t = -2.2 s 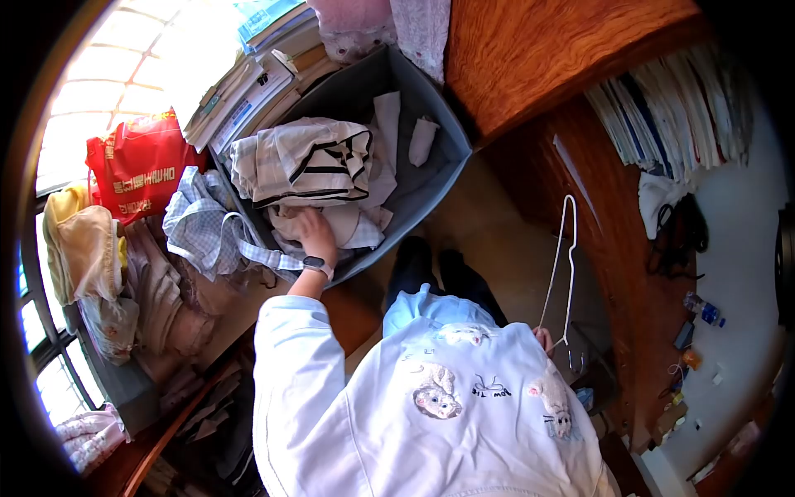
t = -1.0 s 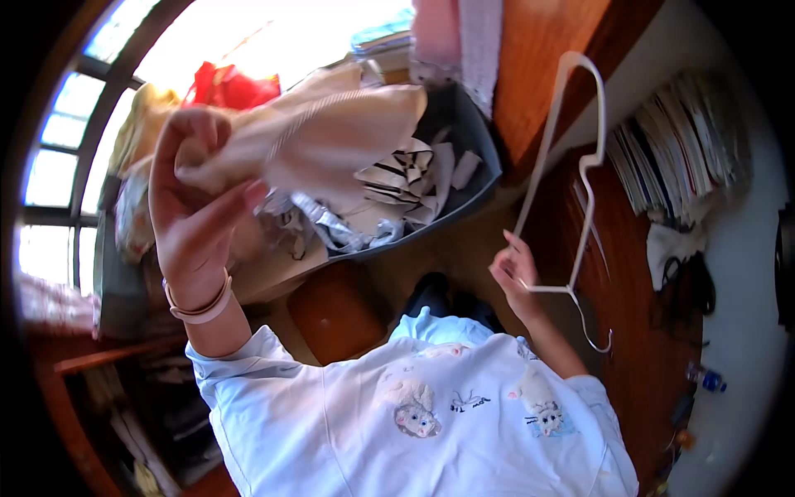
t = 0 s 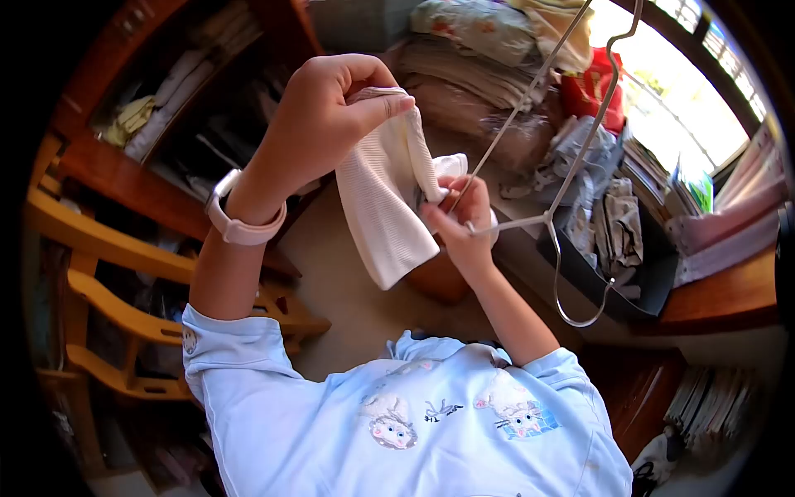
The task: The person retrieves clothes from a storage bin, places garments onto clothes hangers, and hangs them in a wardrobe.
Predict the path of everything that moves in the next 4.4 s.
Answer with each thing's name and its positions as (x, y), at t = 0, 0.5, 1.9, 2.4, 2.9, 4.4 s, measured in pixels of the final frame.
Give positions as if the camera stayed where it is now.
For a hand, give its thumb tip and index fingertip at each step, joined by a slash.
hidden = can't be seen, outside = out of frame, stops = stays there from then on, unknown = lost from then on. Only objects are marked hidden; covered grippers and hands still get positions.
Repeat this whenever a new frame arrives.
white clothes hanger: (553, 137) (362, 73) (266, 180) (377, 240) (364, 228) (304, 236)
white T-shirt with black print: (388, 193) (303, 207) (452, 250) (399, 255) (388, 255) (351, 271)
left hand: (405, 103)/(391, 101) (179, 150)/(197, 152) (422, 257)/(429, 257) (298, 204)/(296, 205) (291, 205)/(285, 210) (253, 245)/(248, 272)
right hand: (425, 209)/(449, 187) (308, 170)/(321, 151) (372, 205)/(391, 222) (454, 264)/(460, 270) (426, 244)/(443, 258) (424, 211)/(409, 204)

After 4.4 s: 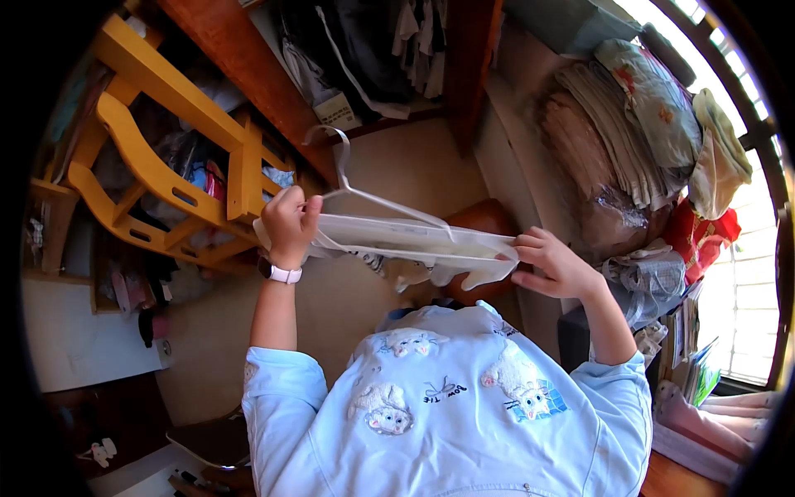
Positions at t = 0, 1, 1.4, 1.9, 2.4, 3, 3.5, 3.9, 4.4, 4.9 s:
white clothes hanger: (385, 221) (354, 103) (333, 30) (382, 7) outside outside hidden hidden hidden hidden
white T-shirt with black print: (397, 248) (390, 180) (354, 98) (392, 72) (397, 9) (407, 18) (405, 26) (405, 26) (405, 26) hidden
left hand: (320, 192)/(298, 212) (320, 114)/(298, 108) (290, 47)/(283, 38) (346, 119)/(348, 118) (338, 208)/(338, 209) (355, 197)/(359, 198) (324, 186)/(326, 189) (362, 138)/(360, 142) (545, 103)/(554, 81) (661, 68)/(659, 67)
right hand: (518, 280)/(510, 261) (440, 96)/(451, 106) (369, 40)/(378, 43) (399, 25)/(403, 26) outside outside (457, 109)/(466, 103) (526, 185)/(538, 189) (425, 293)/(428, 303) (415, 290)/(412, 296)

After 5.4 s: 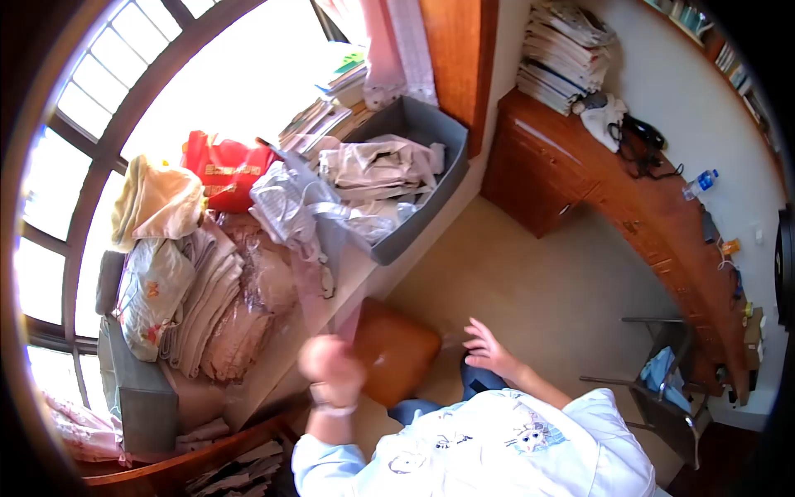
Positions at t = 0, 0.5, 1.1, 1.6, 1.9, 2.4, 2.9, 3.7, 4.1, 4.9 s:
pink clothes hanger: (325, 298) (611, 207) (559, 268) (554, 234) (564, 225) (539, 213) (507, 136) outside outside outside
pale blue checked shirt with pink trim: (388, 219) (388, 219) (388, 219) (388, 219) (397, 234) (359, 171) (415, 208) outside outside outside
cream garment with black stripes: (376, 168) (376, 168) (362, 166) (415, 145) (403, 158) stops
left hand: (341, 346)/(341, 346) (524, 287)/(526, 283) (367, 163)/(365, 154) (398, 163)/(400, 135) (370, 228)/(350, 240) (347, 178)/(343, 184) (415, 205)/(372, 212) outside outside outside
right hand: (468, 361)/(473, 320) (591, 262)/(576, 253) (555, 305)/(555, 302) (557, 274)/(557, 273) (566, 271)/(565, 269) (574, 242)/(572, 241) (557, 158)/(534, 146) outside outside outside

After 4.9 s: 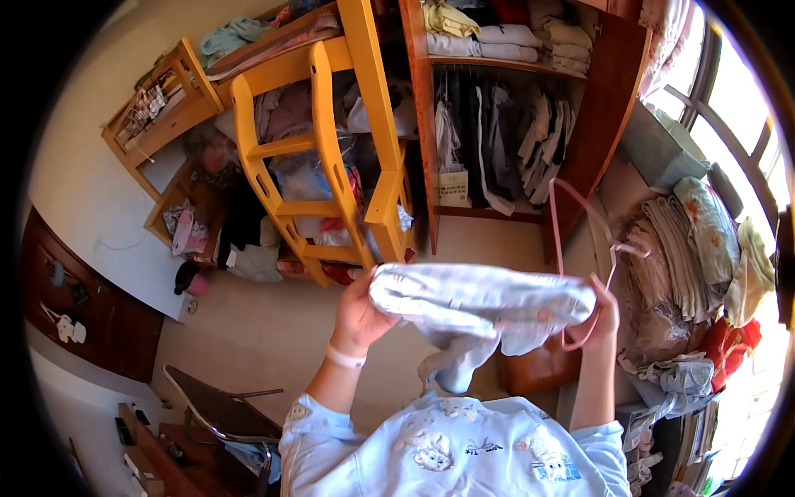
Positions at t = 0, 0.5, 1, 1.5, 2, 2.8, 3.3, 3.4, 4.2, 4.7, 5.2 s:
pink clothes hanger: (584, 255) (594, 278) (581, 333) (597, 319) (576, 356) (571, 311) (494, 357) (499, 358) (546, 305) (498, 276) (498, 199)
pale blue checked shirt with pink trim: (478, 311) (462, 353) (488, 358) (492, 366) (496, 380) (488, 344) (450, 287) (462, 295) (511, 332) (500, 300) (519, 240)
left hand: (366, 270)/(400, 262) (376, 324)/(373, 307) (407, 319)/(421, 323) (403, 341)/(409, 329) (435, 355)/(445, 357) (450, 309)/(455, 304) (424, 267)/(431, 251) (445, 282)/(457, 266) (552, 272)/(524, 280) (473, 247)/(459, 257) (492, 183)/(479, 198)
right hand: (595, 277)/(576, 278) (560, 332)/(550, 335) (573, 346)/(562, 348) (570, 349)/(558, 353) (569, 373)/(560, 379) (566, 379)/(565, 359) (542, 427)/(527, 402) (536, 423)/(520, 397) (521, 333)/(533, 328) (563, 298)/(551, 294) (540, 218)/(547, 220)

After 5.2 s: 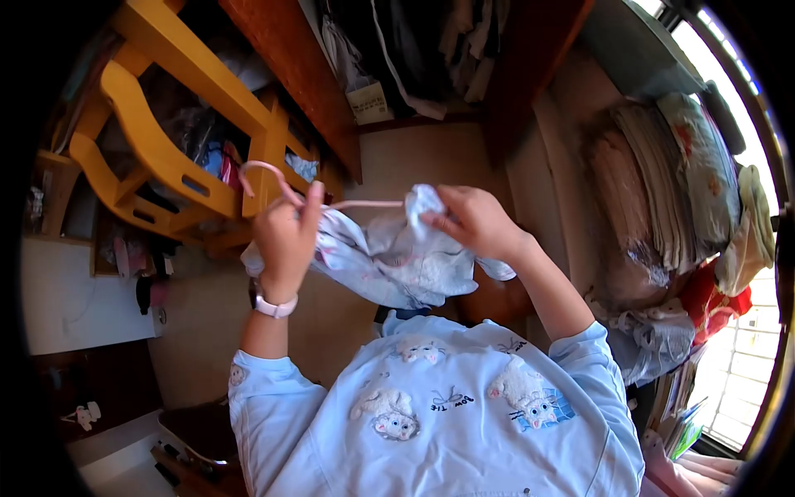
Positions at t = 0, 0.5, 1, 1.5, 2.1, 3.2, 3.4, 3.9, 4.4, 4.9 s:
pink clothes hanger: (342, 209) (388, 64) (436, 22) outside (452, 4) outside hidden hidden hidden hidden
pale blue checked shirt with pink trim: (397, 255) (375, 74) (415, 25) outside (451, 9) outside outside hidden hidden hidden
left hand: (320, 188)/(312, 213) (343, 66)/(323, 71) (414, 9)/(398, 6) (401, 87)/(391, 95) (346, 171)/(346, 177) (351, 150)/(351, 154) (349, 146)/(349, 152) (366, 114)/(364, 121) (464, 175)/(462, 177) (502, 326)/(500, 325)
right hand: (427, 219)/(444, 210) (431, 72)/(436, 78) (479, 51)/(481, 50) outside (483, 6)/(481, 9) outside outside (445, 134)/(450, 141) (356, 296)/(354, 296) (327, 383)/(326, 379)

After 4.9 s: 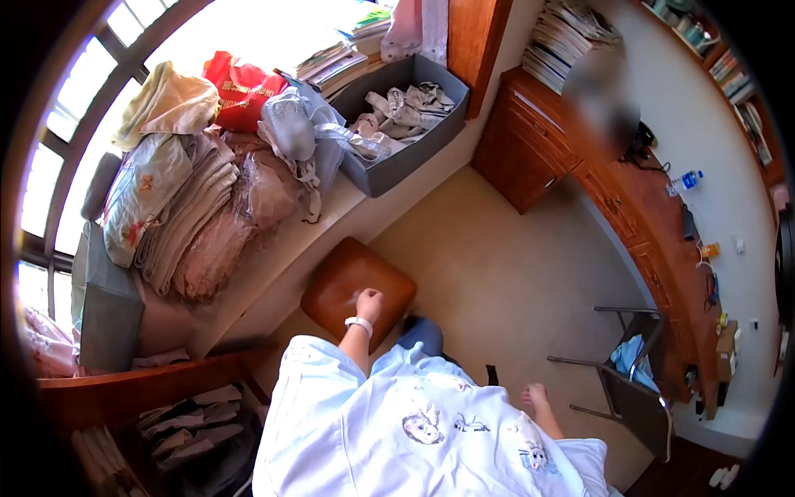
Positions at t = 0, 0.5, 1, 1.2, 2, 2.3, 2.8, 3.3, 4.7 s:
cream garment with black stripes: (419, 106) (419, 106) (413, 99) (414, 108) (403, 105) (403, 116) (413, 116) (429, 56) (420, 107)
left hand: (378, 293)/(379, 293) (364, 229)/(366, 230) (362, 227)/(365, 227) (389, 229)/(391, 228) (386, 224)/(387, 224) (402, 246)/(403, 246) (403, 235)/(404, 235) (385, 105)/(374, 106) (395, 94)/(404, 95)
right hand: (527, 386)/(525, 388) (516, 233)/(515, 234) (418, 98)/(409, 86) (388, 111)/(376, 106) (395, 107)/(375, 103) (409, 122)/(384, 107) (416, 100)/(407, 91) (428, 24)/(428, 16) (436, 71)/(439, 70)

